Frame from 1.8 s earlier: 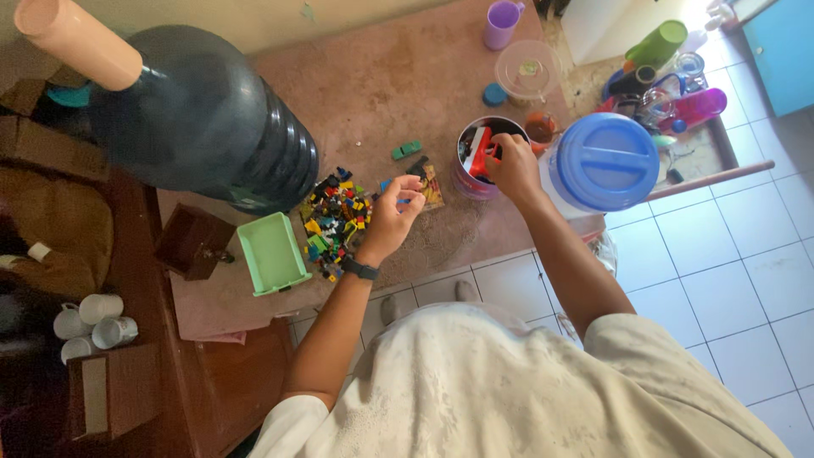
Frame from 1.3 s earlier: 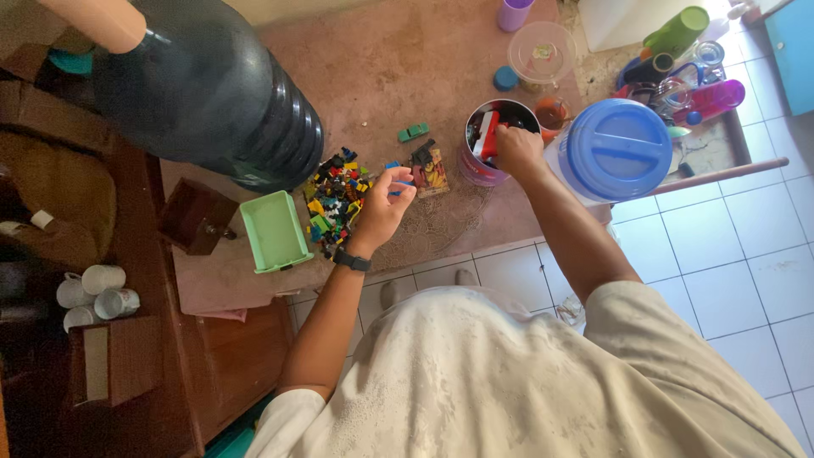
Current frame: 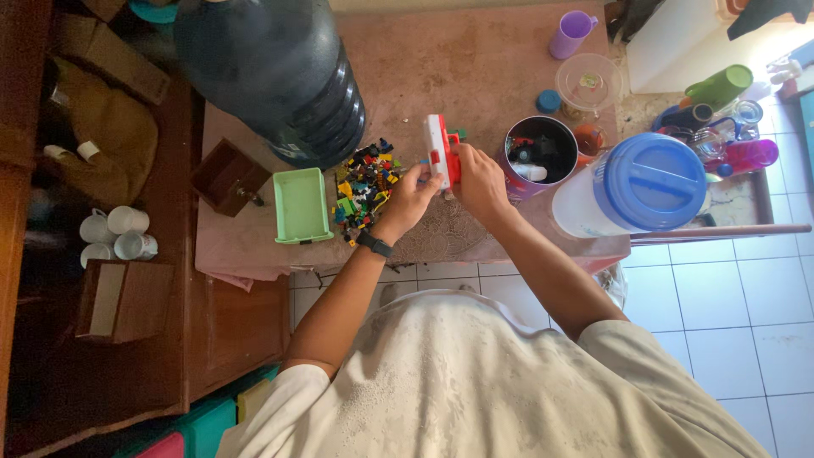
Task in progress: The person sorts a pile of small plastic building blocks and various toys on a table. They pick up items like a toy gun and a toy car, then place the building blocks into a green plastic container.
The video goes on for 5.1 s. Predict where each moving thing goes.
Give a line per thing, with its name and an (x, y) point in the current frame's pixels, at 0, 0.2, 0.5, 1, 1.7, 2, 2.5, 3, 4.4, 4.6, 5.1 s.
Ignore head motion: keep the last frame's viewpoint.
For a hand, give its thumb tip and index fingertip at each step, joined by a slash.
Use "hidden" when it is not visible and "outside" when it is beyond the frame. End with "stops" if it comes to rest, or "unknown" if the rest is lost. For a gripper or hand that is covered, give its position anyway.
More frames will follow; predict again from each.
red and white toy gun: (440, 150) (461, 133) (466, 131) (477, 132) (470, 131) (464, 123) stops
green and gold spinning top: hidden hidden hidden hidden hidden hidden hidden hidden (421, 165) (422, 170) (460, 149)
left hand: (441, 175)/(442, 172) (432, 170)/(435, 167) (426, 168)/(429, 167) (416, 186)/(418, 181) (430, 182)/(431, 179) (439, 179)/(441, 177) (448, 181)/(449, 178) (435, 186)/(437, 186) (406, 182)/(410, 155) (415, 175)/(415, 160) (406, 168)/(403, 155)
right hand: (451, 179)/(455, 150) (460, 168)/(472, 128) (463, 150)/(477, 123) (456, 164)/(450, 139) (461, 161)/(472, 124) (511, 138)/(522, 113) (522, 157)/(519, 140) (503, 145)/(509, 139) (438, 170)/(430, 149) (433, 182)/(428, 153) (469, 151)/(470, 144)

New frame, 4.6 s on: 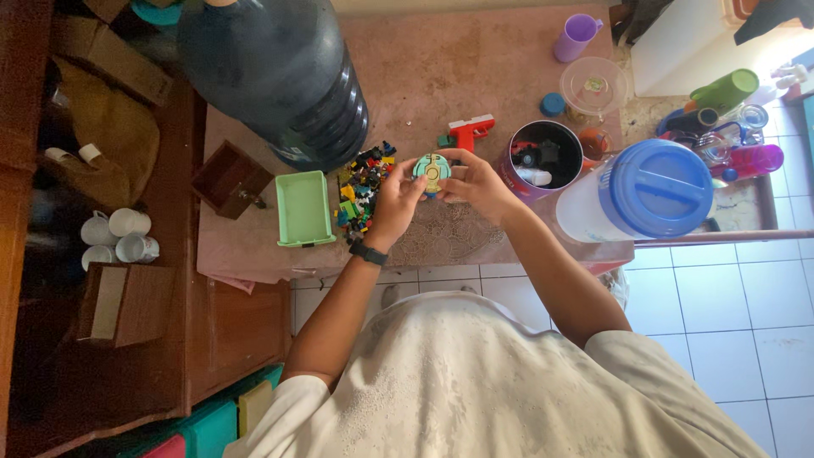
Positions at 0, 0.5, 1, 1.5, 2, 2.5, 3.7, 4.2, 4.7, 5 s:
green and gold spinning top: (432, 172) (468, 152) (452, 146) (448, 158) (445, 146) stops
white toy gun: (534, 176) (534, 176) (534, 176) (534, 176) (534, 176) (534, 176) (524, 154) (537, 135) (424, 154) (406, 158)
left hand: (423, 176)/(423, 161) (414, 170)/(410, 156) (398, 179)/(396, 168) (399, 185)/(399, 177) (430, 185)/(432, 181) (460, 188)/(461, 180) (451, 196)/(451, 190) (452, 195)/(452, 189) (416, 163)/(423, 156) (410, 178)/(407, 163)
right hand: (441, 183)/(436, 155) (476, 153)/(477, 146) (454, 149)/(462, 129) (453, 162)/(453, 145) (482, 146)/(492, 125) (530, 158)/(536, 141) (530, 162)/(539, 151) (544, 141)/(559, 138) (449, 195)/(450, 171) (425, 196)/(424, 153)

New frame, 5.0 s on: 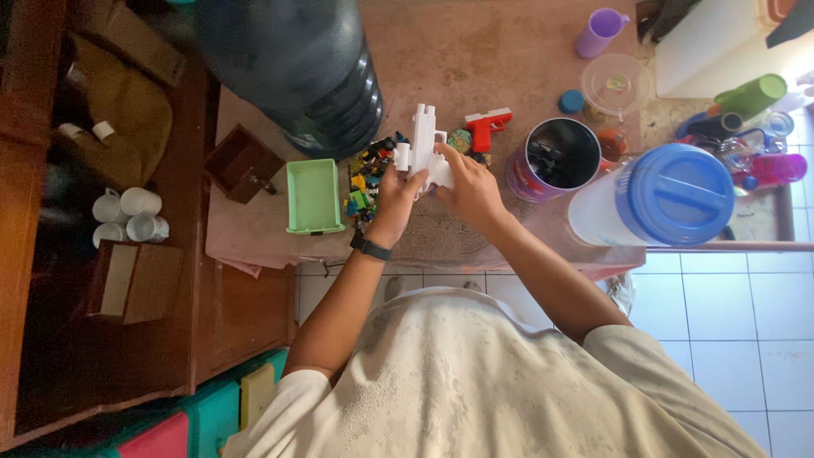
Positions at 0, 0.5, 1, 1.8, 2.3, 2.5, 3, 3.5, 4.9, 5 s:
white toy gun: (425, 150) (446, 143) (475, 174) (455, 189) (455, 189) (463, 191) stops
red toy car with black wheels: hidden hidden hidden hidden hidden hidden hidden hidden (505, 138) (478, 148)
left hand: (424, 171)/(422, 156) (409, 168)/(409, 157) (415, 179)/(415, 172) (423, 201)/(421, 192) (438, 196)/(437, 190) (442, 192)/(444, 187) (463, 183)/(462, 177) (444, 192)/(443, 187) (454, 160)/(463, 148) (446, 154)/(452, 137)
right hand: (439, 190)/(440, 147) (455, 179)/(463, 145) (487, 198)/(487, 167) (470, 209)/(464, 183) (468, 200)/(472, 177) (491, 156)/(502, 153) (558, 146)/(555, 126) (529, 162)/(529, 147) (521, 179)/(528, 145) (492, 188)/(496, 164)

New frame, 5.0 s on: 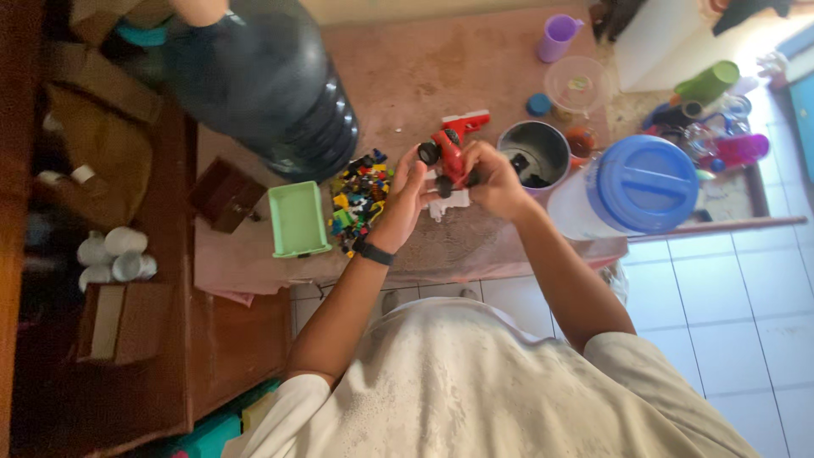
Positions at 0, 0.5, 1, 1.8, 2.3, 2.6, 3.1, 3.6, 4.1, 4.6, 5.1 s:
red toy car with black wheels: (449, 158) (404, 175) (412, 182) (416, 124) (416, 150) (412, 150) (417, 145) (413, 129) stops
left hand: (420, 166)/(425, 149) (385, 175)/(379, 165) (385, 181)/(385, 176) (378, 199)/(374, 190) (375, 207)/(372, 200) (389, 211)/(387, 205) (400, 208)/(399, 203) (445, 192)/(444, 186) (451, 188)/(452, 183) (424, 203)/(424, 201) (429, 201)/(430, 198)
right hand: (468, 195)/(469, 171) (415, 200)/(422, 172) (431, 205)/(432, 179) (432, 138)/(425, 121) (413, 147)/(413, 141) (418, 150)/(413, 147) (426, 151)/(417, 133) (506, 150)/(508, 129) (517, 161)/(513, 147) (513, 175)/(509, 168) (508, 159)/(506, 147)

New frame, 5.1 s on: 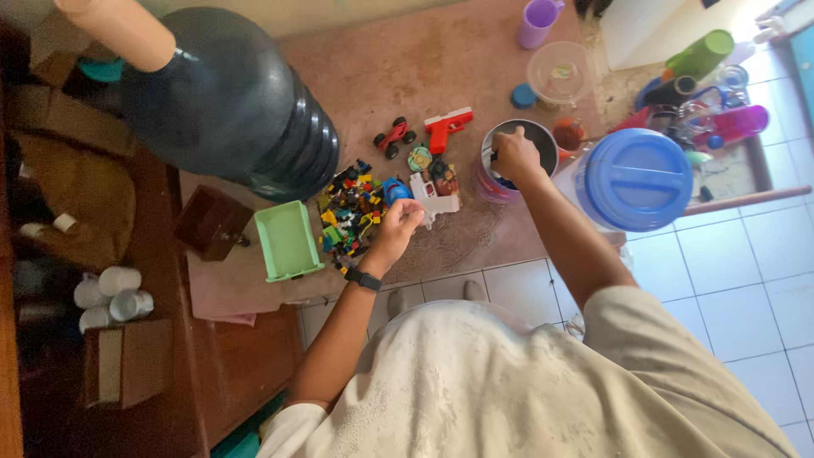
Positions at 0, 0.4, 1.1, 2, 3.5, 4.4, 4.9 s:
small black plastic toy: hidden (438, 179) (373, 191) (376, 194) (427, 171) (417, 175) (405, 175)
left hand: (420, 213)/(420, 209) (437, 199)/(428, 172) (374, 202)/(360, 182) (374, 196)/(362, 190) (376, 196)/(368, 186) (391, 218)/(379, 201) (428, 207)/(420, 190)
right hand: (498, 160)/(495, 148) (440, 181)/(437, 169) (393, 189)/(386, 174) (391, 208)/(389, 178) (430, 180)/(437, 163) (425, 175)/(431, 162) (466, 154)/(472, 141)

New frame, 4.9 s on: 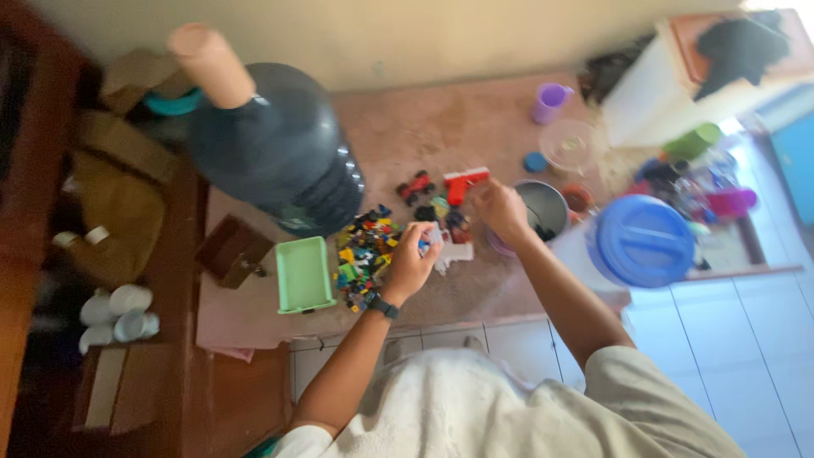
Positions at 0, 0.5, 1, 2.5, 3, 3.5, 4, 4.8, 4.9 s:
blue plastic toy vehicle: hidden hidden hidden (413, 239) (402, 242) (424, 212) (425, 260) (423, 244) (423, 244)
left hand: (440, 243)/(434, 227) (462, 246)/(457, 229) (448, 253)/(441, 237) (404, 235)/(409, 227) (397, 235)/(400, 229) (393, 231)/(390, 218) (392, 244)/(387, 233) (419, 253)/(414, 244) (426, 251)/(421, 242)
right hand: (476, 197)/(482, 187) (505, 223)/(499, 205) (507, 231)/(507, 219) (414, 265)/(423, 232) (418, 260)/(416, 237) (421, 235)/(432, 206) (447, 278)/(428, 254) (446, 229)/(447, 214) (468, 199)/(477, 193)

